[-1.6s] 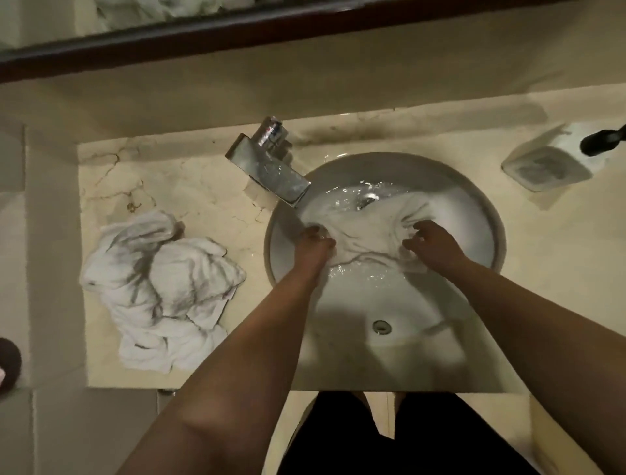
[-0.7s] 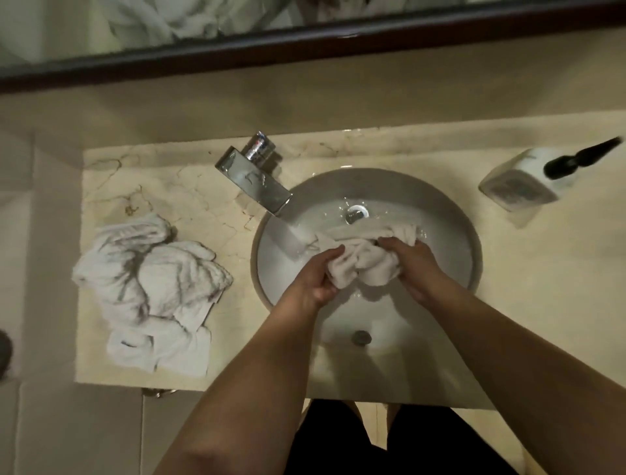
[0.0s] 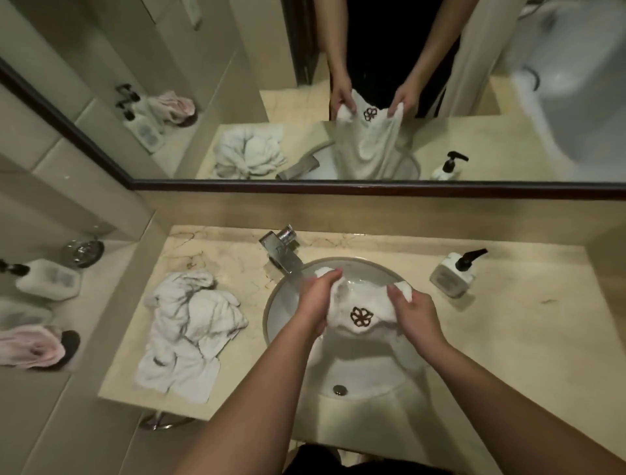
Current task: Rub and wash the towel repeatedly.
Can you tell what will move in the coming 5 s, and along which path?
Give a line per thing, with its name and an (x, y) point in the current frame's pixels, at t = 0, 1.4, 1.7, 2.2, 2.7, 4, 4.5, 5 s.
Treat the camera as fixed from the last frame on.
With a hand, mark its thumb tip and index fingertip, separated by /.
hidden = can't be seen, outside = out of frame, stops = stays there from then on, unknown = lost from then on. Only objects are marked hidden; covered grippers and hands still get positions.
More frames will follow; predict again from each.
white towel with dark flower emblem: (364, 310) (347, 303) (356, 305) (336, 300) (341, 311) (330, 318) (319, 306) (311, 325)
left hand: (346, 269)/(346, 275) (335, 272)/(345, 286) (348, 273)/(357, 287) (324, 265)/(334, 275) (330, 273)/(339, 282) (305, 285)/(310, 295) (313, 276)/(325, 291) (291, 297)/(284, 300)
right hand: (388, 281)/(387, 306) (345, 269)/(339, 290) (360, 265)/(351, 280) (336, 270)/(329, 288) (343, 270)/(335, 287) (335, 291)/(340, 291) (324, 255)/(316, 281) (328, 322)/(342, 325)

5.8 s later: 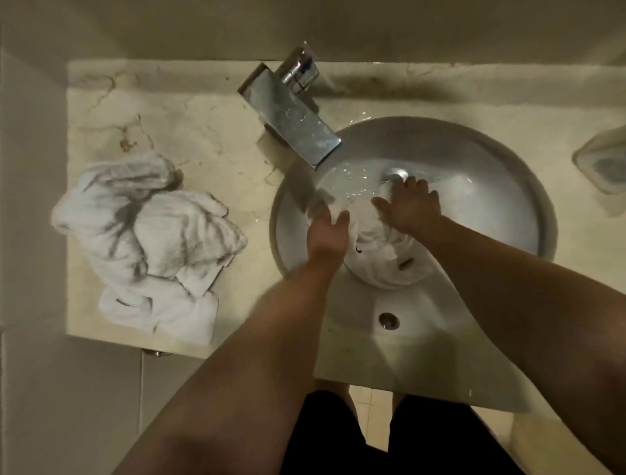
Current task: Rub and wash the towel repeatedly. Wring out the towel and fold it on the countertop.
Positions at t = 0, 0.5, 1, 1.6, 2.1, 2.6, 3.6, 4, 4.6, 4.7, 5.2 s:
white towel with dark flower emblem: (379, 245) (374, 240) (374, 239) (348, 230) (349, 232) (364, 230) (373, 232) (364, 214) (392, 227) (387, 224) (375, 230)
left hand: (345, 211)/(335, 212) (337, 211)/(336, 214) (312, 195)/(315, 198) (275, 179)/(284, 202) (291, 182)/(300, 210) (328, 164)/(320, 196) (312, 155)/(319, 164) (313, 187)/(317, 182) (355, 212)/(354, 206) (349, 204)/(350, 190) (362, 221)/(350, 208)
right hand: (376, 197)/(399, 181) (373, 200)/(395, 189) (370, 137)/(371, 158) (298, 49)/(321, 93) (350, 208)/(333, 188) (387, 221)/(385, 205) (441, 200)/(460, 222) (402, 153)/(389, 171) (447, 229)/(451, 228) (437, 223)/(444, 211) (395, 208)/(399, 221)

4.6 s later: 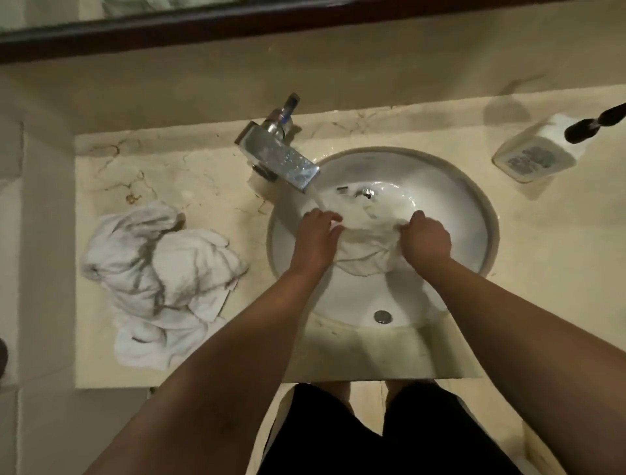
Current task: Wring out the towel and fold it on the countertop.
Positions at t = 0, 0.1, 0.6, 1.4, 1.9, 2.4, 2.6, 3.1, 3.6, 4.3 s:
white towel with dark flower emblem: (370, 235) (365, 234) (357, 242) (354, 248) (354, 247) (361, 239) (358, 230) (361, 215) (359, 228) (383, 241)
left hand: (338, 227)/(336, 222) (332, 222)/(331, 211) (344, 236)/(332, 228) (340, 235)/(333, 217) (340, 238)/(332, 219) (360, 234)/(349, 210) (359, 220)/(343, 196) (351, 187)/(342, 188) (352, 208)/(346, 210) (392, 204)/(379, 219)
right hand: (414, 229)/(417, 229) (405, 227)/(409, 217) (370, 222)/(375, 232) (363, 224)/(369, 201) (365, 224)/(373, 207) (362, 235)/(370, 212) (363, 219)/(374, 196) (359, 190)/(372, 186) (361, 217)/(374, 202) (402, 220)/(391, 204)

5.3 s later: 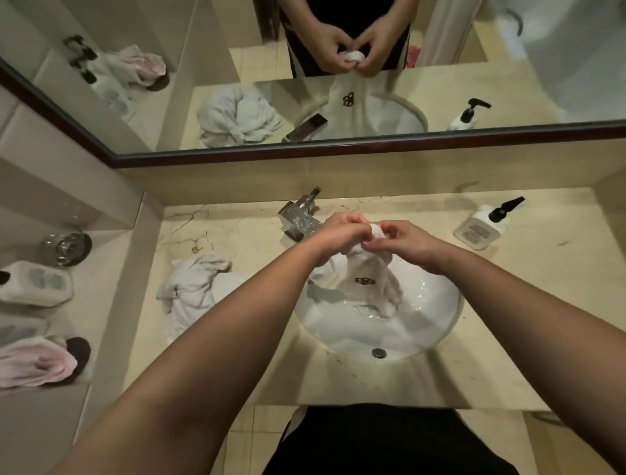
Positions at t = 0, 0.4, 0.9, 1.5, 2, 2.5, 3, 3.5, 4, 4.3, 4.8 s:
white towel with dark flower emblem: (368, 272) (380, 252) (388, 265) (380, 275) (372, 277) (367, 277) (365, 281) (362, 273) (359, 278) (346, 282) (344, 279)
left hand: (368, 235)/(372, 235) (358, 255)/(362, 255) (344, 286)/(343, 280) (344, 284)/(348, 277) (369, 275)/(359, 258) (359, 252)/(352, 255) (353, 259)/(341, 256) (357, 252)/(348, 252) (350, 254)/(349, 260) (339, 258)/(332, 270) (334, 259)/(326, 268)
right hand: (364, 244)/(362, 241) (391, 210)/(388, 211) (430, 223)/(430, 218) (411, 277)/(423, 265) (370, 277)/(375, 254) (362, 256)/(376, 258) (368, 289)/(376, 262) (361, 261)/(375, 253) (364, 262)/(371, 262) (347, 238)/(343, 236) (326, 202)/(318, 187)

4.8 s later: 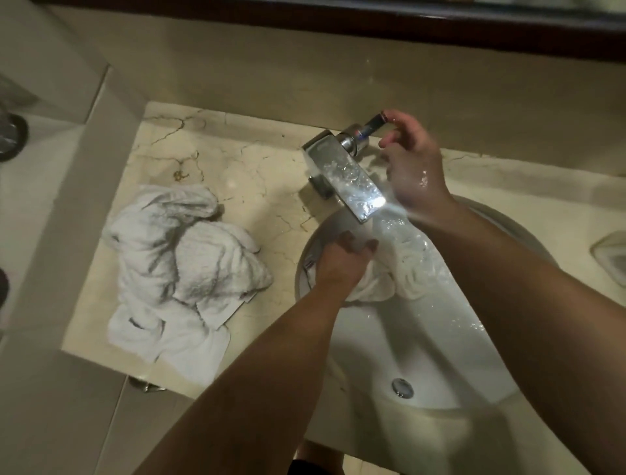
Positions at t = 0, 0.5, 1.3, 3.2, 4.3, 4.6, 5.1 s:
white towel with dark flower emblem: (381, 269) (390, 274) (423, 280) (412, 261) (423, 274) (420, 267) (424, 272)
chrome faucet lever: (370, 127) (354, 139) stops
left hand: (375, 239)/(359, 245) (404, 258)/(390, 253) (419, 263)/(417, 247) (400, 226)/(391, 228) (437, 261)/(419, 235) (430, 236)/(411, 230) (414, 241)/(416, 248)
right hand: (392, 147)/(384, 115) (421, 249)/(421, 227) (438, 274)/(442, 256) (421, 229)/(426, 224) (427, 261)/(452, 242) (433, 243)/(449, 244) (419, 286)/(443, 279)

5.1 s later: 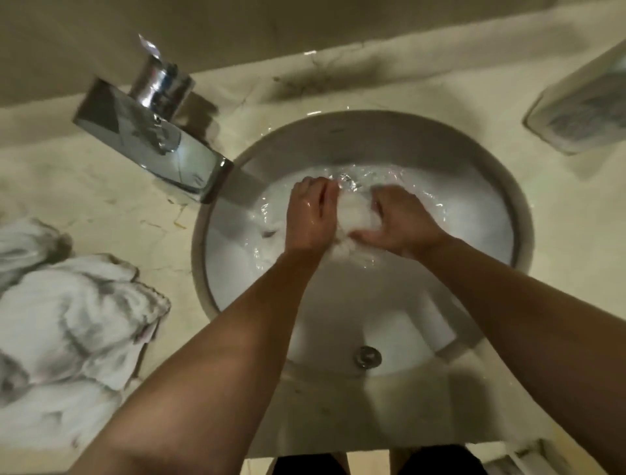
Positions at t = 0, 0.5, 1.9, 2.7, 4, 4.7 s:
white towel with dark flower emblem: (352, 217) (354, 264) (375, 297) (432, 265) (347, 225) (343, 200)
left hand: (326, 185)/(334, 192) (329, 250)/(331, 237) (263, 159)/(223, 187) (272, 273)/(262, 282) (310, 229)/(308, 219) (328, 177)/(311, 164)
right hand: (351, 236)/(377, 215) (382, 239)/(380, 253) unknown

